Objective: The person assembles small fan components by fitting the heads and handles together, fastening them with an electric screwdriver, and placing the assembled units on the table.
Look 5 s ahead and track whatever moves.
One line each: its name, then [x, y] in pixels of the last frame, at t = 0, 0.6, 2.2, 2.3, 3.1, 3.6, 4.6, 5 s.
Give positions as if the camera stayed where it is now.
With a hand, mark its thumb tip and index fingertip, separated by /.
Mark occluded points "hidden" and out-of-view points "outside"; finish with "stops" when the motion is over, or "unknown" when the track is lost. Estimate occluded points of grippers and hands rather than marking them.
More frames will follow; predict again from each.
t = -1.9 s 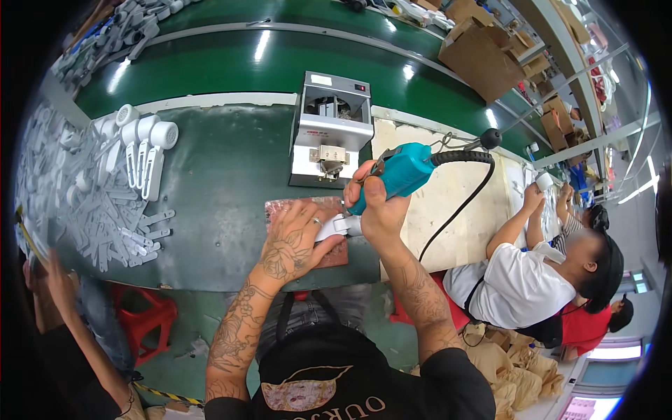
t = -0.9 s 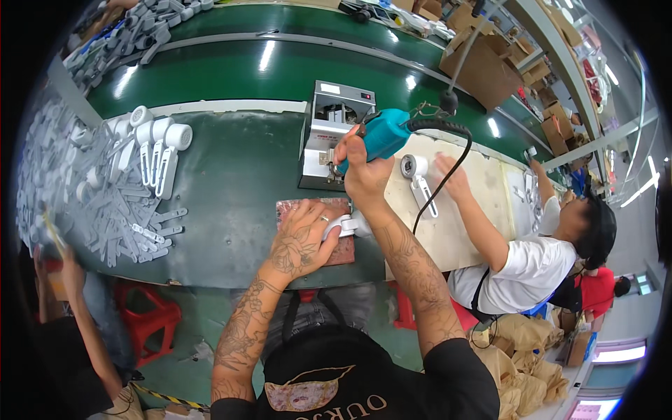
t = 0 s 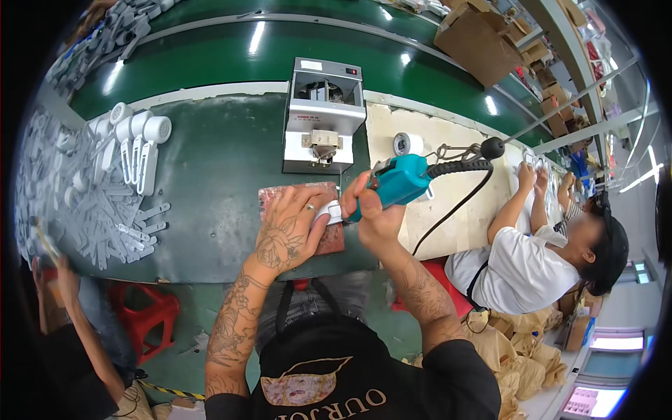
teal electric screwdriver: [397, 183] [446, 248] [429, 238] [431, 232] [370, 112] [389, 150] [384, 109] [366, 113]
white handheld fan: [330, 212] [309, 230] [171, 149] stops
white handheld fan: [412, 153] [412, 153] [348, 215] [344, 215] [330, 208] stops
left hand: [325, 218]/[327, 199] [288, 246]/[288, 229] [335, 227]/[336, 210] [332, 226]/[332, 208] [331, 221]/[328, 195] [332, 222]/[327, 196] [323, 217]/[323, 197] [321, 217]/[319, 200]
right hand: [362, 191]/[355, 186] [419, 264]/[392, 235] [410, 251]/[389, 226] [411, 247]/[387, 222] [339, 117]/[332, 120] [360, 157]/[349, 150] [353, 111]/[343, 107] [333, 121]/[329, 124]

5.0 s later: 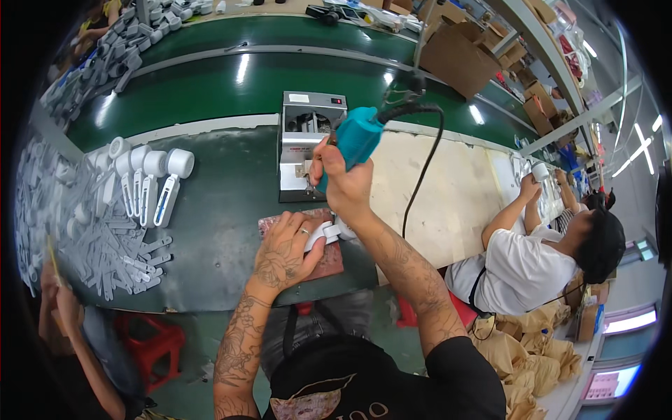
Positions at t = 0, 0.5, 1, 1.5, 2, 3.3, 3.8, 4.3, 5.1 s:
teal electric screwdriver: [355, 140] [394, 192] [365, 201] [433, 265] [435, 270] [413, 180] [359, 137] [366, 136] [382, 164]
white handheld fan: [328, 232] [327, 233] [319, 236] [232, 218] [181, 192] stops
white handheld fan: hidden hidden [390, 185] [390, 185] [390, 185] [334, 231] [329, 227] stops
left hand: [320, 240]/[317, 225] [320, 238]/[319, 223] [314, 240]/[319, 217] [225, 234]/[217, 219] [389, 209]/[386, 182] [329, 237]/[325, 221] [326, 241]/[324, 214] [325, 240]/[320, 215] [325, 240]/[318, 218]
right hand: [325, 150]/[321, 152] [363, 205]/[348, 194] [336, 218]/[334, 211] [417, 286]/[389, 259] [422, 289]/[396, 263] [390, 194]/[363, 165] [326, 145]/[322, 145] [336, 141]/[329, 137] [348, 175]/[340, 169]

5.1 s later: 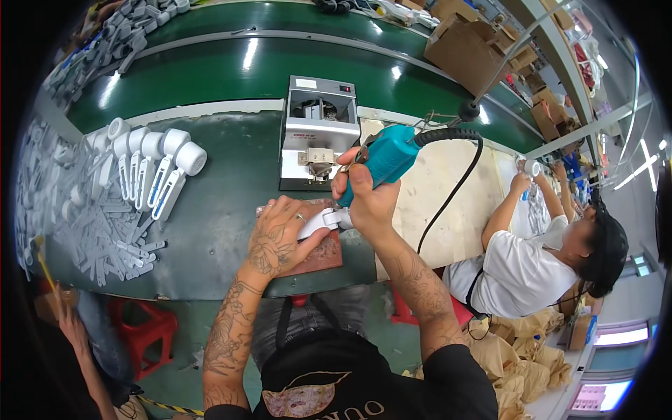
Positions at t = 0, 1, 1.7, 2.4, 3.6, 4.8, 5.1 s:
teal electric screwdriver: [387, 156] [366, 127] [396, 175] [372, 180] [439, 284] [364, 120] [389, 150]
white handheld fan: [327, 219] [326, 219] [323, 220] [321, 225] [177, 169] stops
white handheld fan: hidden hidden hidden [470, 177] [421, 184] [323, 221] [324, 218]
left hand: [324, 232]/[318, 209] [321, 228]/[318, 207] [319, 228]/[319, 209] [318, 233]/[319, 211] [406, 194]/[390, 185] [329, 234]/[327, 208] [328, 232]/[325, 206]
right hand: [352, 166]/[343, 160] [329, 130]/[327, 129] [361, 184]/[350, 176] [335, 196]/[333, 197] [413, 292]/[408, 273] [332, 127]/[326, 133] [359, 157]/[345, 152]

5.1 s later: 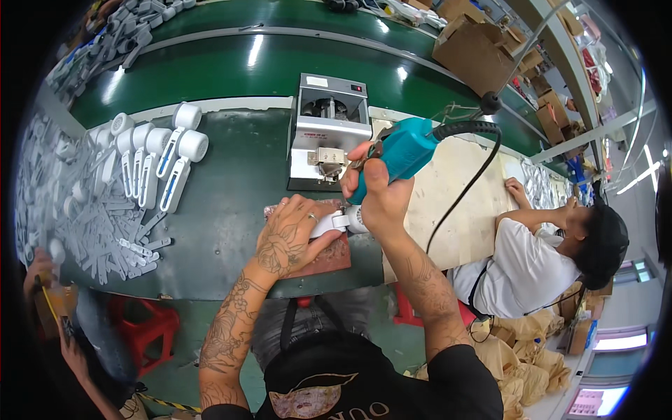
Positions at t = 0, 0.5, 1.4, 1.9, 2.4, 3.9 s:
teal electric screwdriver: [401, 153] [391, 167] [374, 124] [403, 181] [397, 184] [419, 153]
white handheld fan: [335, 222] [336, 222] [336, 222] [330, 222] [332, 222] [190, 159]
left hand: [336, 235]/[333, 207] [336, 236]/[332, 209] [330, 231]/[328, 207] [329, 231]/[329, 207] [330, 231]/[331, 208] [472, 418]/[494, 407]
right hand: [372, 160]/[355, 154] [361, 174]/[351, 173] [341, 127]/[334, 129] [372, 188]/[358, 180] [362, 197]/[356, 193] [399, 145]/[395, 136]

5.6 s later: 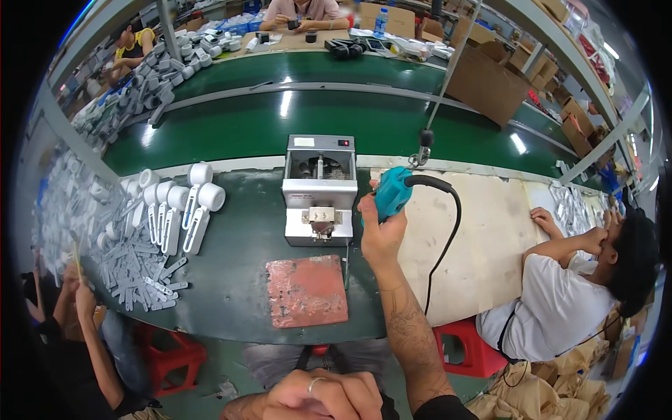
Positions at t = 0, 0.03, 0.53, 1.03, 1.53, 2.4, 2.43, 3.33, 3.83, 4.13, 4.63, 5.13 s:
teal electric screwdriver: [391, 194] [392, 195] [380, 194] [383, 193] [380, 193] [378, 193] [378, 193] [382, 189] [381, 189] [383, 190] [382, 189] [378, 190]
left hand: outside outside outside outside outside outside outside [339, 340]/[322, 320] [324, 326]/[326, 326] [329, 332]/[337, 328] [326, 333]/[338, 338] [259, 412]/[365, 390]
right hand: [362, 198]/[369, 184] [364, 199]/[371, 185] [356, 201]/[368, 188] [355, 201]/[366, 190] [352, 202]/[362, 188] stops

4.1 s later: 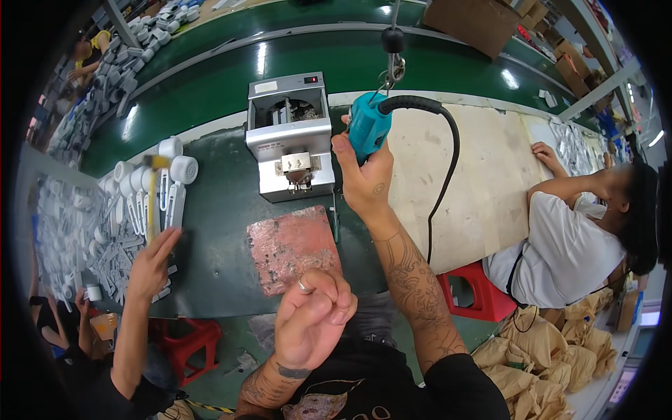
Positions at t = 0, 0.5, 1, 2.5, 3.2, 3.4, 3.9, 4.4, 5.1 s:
left hand: [320, 301]/[329, 295] [317, 303]/[332, 306] [250, 407]/[364, 372] outside/[365, 397] [293, 294]/[337, 270] [307, 298]/[337, 270] [420, 379]/[432, 348] [411, 410]/[429, 384] [325, 265]/[319, 244]

